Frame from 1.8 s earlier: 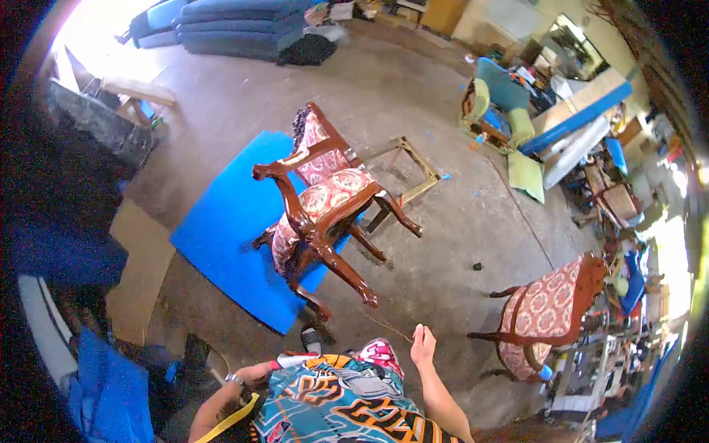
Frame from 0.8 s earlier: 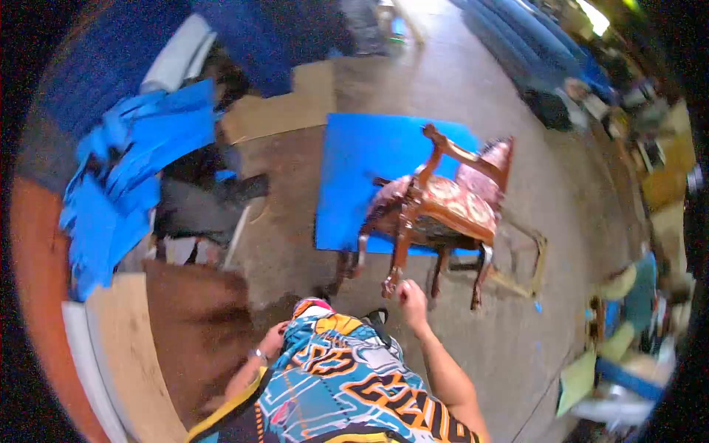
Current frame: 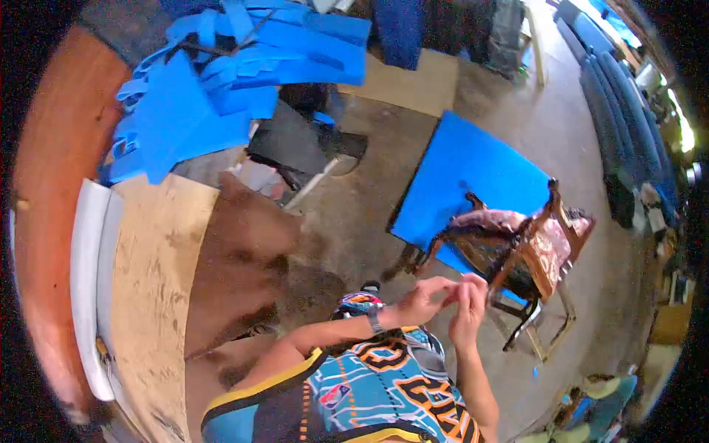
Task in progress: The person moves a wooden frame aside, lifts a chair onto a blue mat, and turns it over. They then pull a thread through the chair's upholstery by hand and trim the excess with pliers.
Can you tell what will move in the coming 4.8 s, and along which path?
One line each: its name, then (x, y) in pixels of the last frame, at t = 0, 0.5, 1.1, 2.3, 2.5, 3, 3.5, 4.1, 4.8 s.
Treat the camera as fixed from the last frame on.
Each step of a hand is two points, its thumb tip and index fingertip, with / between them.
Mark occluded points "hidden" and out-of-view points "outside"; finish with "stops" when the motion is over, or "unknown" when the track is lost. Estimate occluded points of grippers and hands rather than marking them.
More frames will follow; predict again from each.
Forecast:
needle with tan thread: hidden (437, 273) hidden hidden hidden hidden hidden (433, 242) hidden
left hand: (445, 297)/(454, 284) (439, 234)/(438, 237) (510, 185)/(504, 187) (514, 217)/(512, 219) (500, 203)/(502, 204) (471, 331)/(475, 338) (397, 402)/(398, 410) (425, 247)/(422, 247) (518, 202)/(516, 203)
right hand: (460, 287)/(451, 288) (485, 296)/(493, 287) (533, 354)/(534, 354) (523, 293)/(522, 292) (510, 275)/(508, 274) (503, 275)/(495, 277) (505, 290)/(505, 292) (515, 312)/(516, 310) (520, 338)/(521, 340)

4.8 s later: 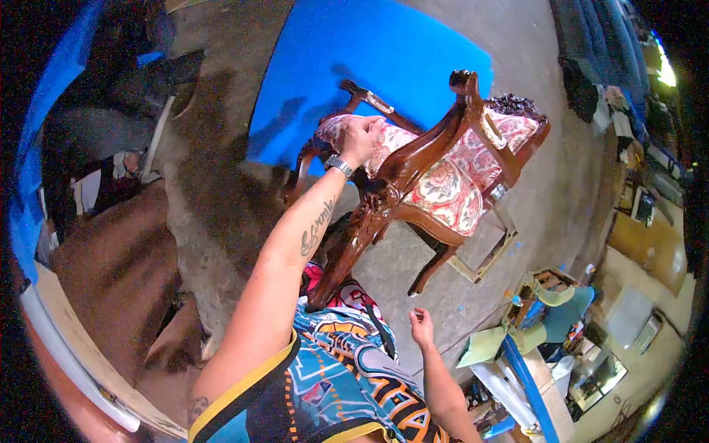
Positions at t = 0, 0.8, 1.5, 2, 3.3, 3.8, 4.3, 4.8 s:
carved wooden armchair with floral upholstery: (421, 168) (421, 168) (410, 179) (398, 163) (389, 154) (396, 165) (425, 173) (416, 170)
square wooden stool frame: (482, 244) (482, 244) (482, 244) (467, 227) (434, 260) (434, 260) (454, 264) (454, 264)
left hand: (382, 123)/(381, 122) (382, 137)/(379, 136) (313, 244)/(297, 233) (278, 221)/(287, 201) (278, 225)/(278, 201) (288, 227)/(299, 212) (339, 252)/(324, 248) (286, 238)/(277, 231)
right hand: (410, 313)/(416, 308) (413, 309)/(419, 305) (439, 267)/(435, 270) (445, 243)/(436, 258) (446, 297)/(448, 301) (460, 295)/(464, 308) (393, 266)/(399, 250) (353, 259)/(354, 264)

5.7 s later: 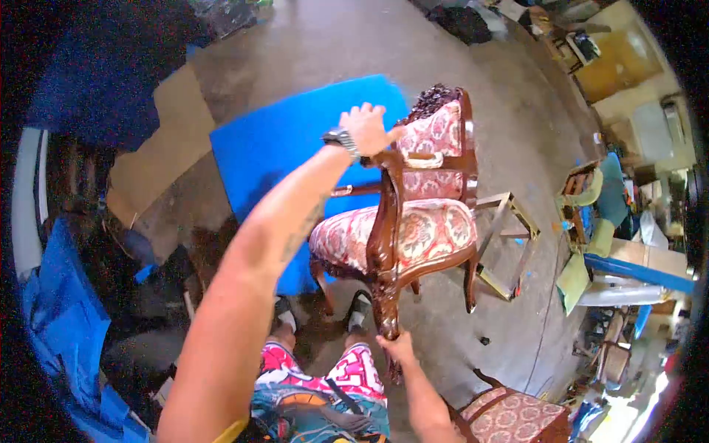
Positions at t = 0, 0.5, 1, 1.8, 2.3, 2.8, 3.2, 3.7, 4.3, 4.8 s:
carved wooden armchair with floral upholstery: (399, 227) (401, 226) (400, 221) (378, 242) (359, 226) (363, 237) (353, 238) (349, 240) (345, 239) (353, 248)
left hand: (399, 134)/(372, 116) (387, 178)/(371, 170) (366, 187)/(352, 184) (306, 331)/(299, 331) (305, 322)/(301, 321) (278, 308)/(272, 304) (266, 296)/(253, 288) (268, 288)/(250, 277) (286, 348)/(270, 336) (274, 358)/(261, 344)
right hand: (378, 337)/(386, 333) (375, 336)/(383, 324) (405, 336)/(408, 322) (406, 341)/(411, 330) (423, 321)/(419, 321) (416, 342)/(408, 337) (409, 329)/(401, 326) (401, 328)/(404, 326) (410, 275)/(408, 279) (423, 313)/(419, 314)

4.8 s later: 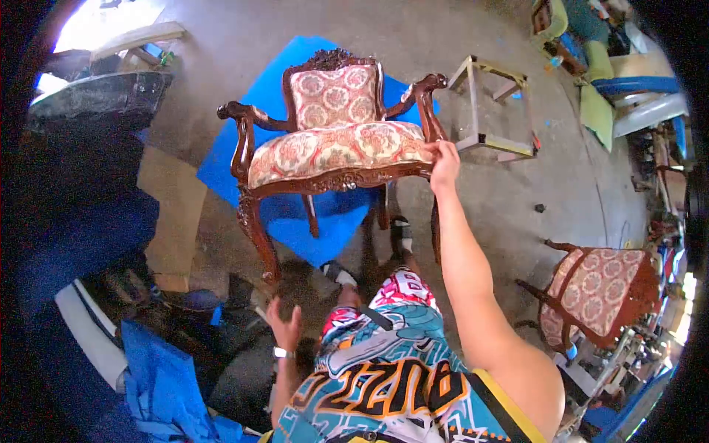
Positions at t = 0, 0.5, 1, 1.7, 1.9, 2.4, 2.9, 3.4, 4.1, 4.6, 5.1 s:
needle with tan thread: hidden hidden hidden hidden (486, 171) (438, 176) (425, 150) (434, 147) stops
left hand: (299, 309)/(278, 299) (493, 355)/(506, 332) (538, 291)/(545, 268) (510, 208)/(505, 199) (467, 168)/(460, 161) (429, 189)/(424, 192) (423, 161)/(419, 160) (442, 159)/(439, 156) stops
right hand: (440, 146)/(436, 149) (615, 386)/(601, 391) (654, 328)/(649, 335) (650, 240)/(648, 236) (598, 168)/(595, 169) (471, 147)/(470, 147) (430, 135)/(429, 134) (430, 132)/(429, 131) (434, 133)/(432, 132) (435, 135)/(434, 135) (435, 138)/(435, 137)

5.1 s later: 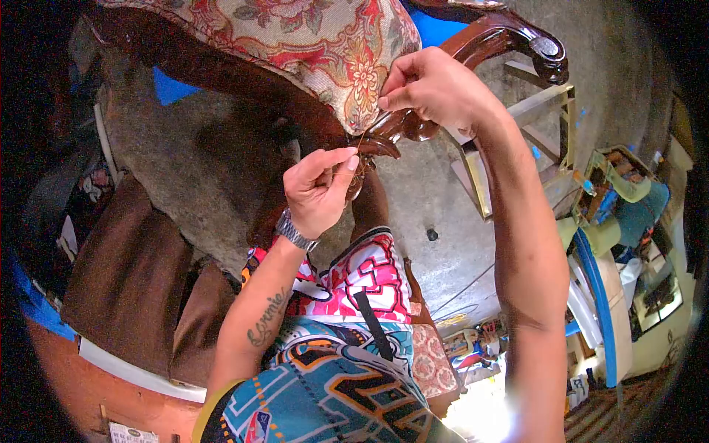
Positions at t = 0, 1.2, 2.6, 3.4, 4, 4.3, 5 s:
carved wooden armchair with floral upholstery: (294, 44) (294, 44) (294, 44) (294, 44) (294, 44) (294, 44) outside
needle with tan thread: (368, 128) (332, 149) hidden hidden (346, 232) (362, 232) (406, 157)
left hand: (352, 160)/(351, 151) (311, 211)/(312, 193) unknown
right hand: (384, 107)/(389, 104) (374, 105)/(384, 106) (442, 165)/(451, 151) (403, 150)/(403, 150) (464, 331)/(461, 334) (453, 356)/(452, 357) (488, 190)/(485, 187)

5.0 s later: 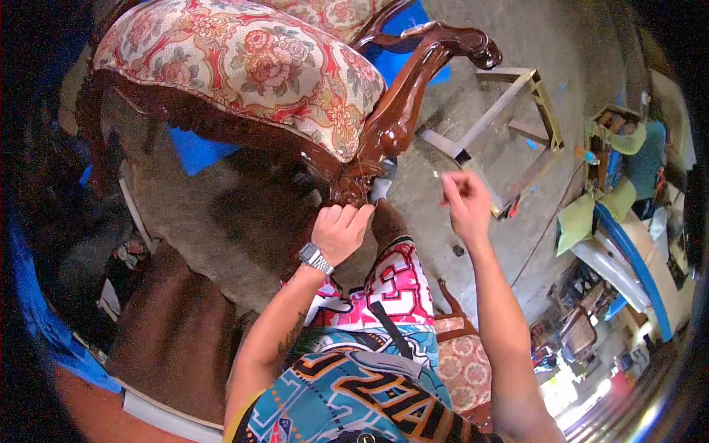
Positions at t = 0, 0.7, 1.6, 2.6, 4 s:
carved wooden armchair with floral upholstery: (249, 78) (311, 71) (280, 95) (278, 87) (283, 80)
needle with tan thread: (371, 172) (431, 131) stops
red-handled cutting pliers: (514, 207) (514, 207) (526, 204) (394, 197) (391, 186)
left hand: (368, 217)/(370, 209) (350, 227)/(354, 216) (382, 250)/(399, 235) stops
right hand: (447, 178)/(446, 177) (437, 119)/(452, 94) (524, 204)/(528, 209) (440, 207)/(437, 186) (438, 194)/(438, 177)

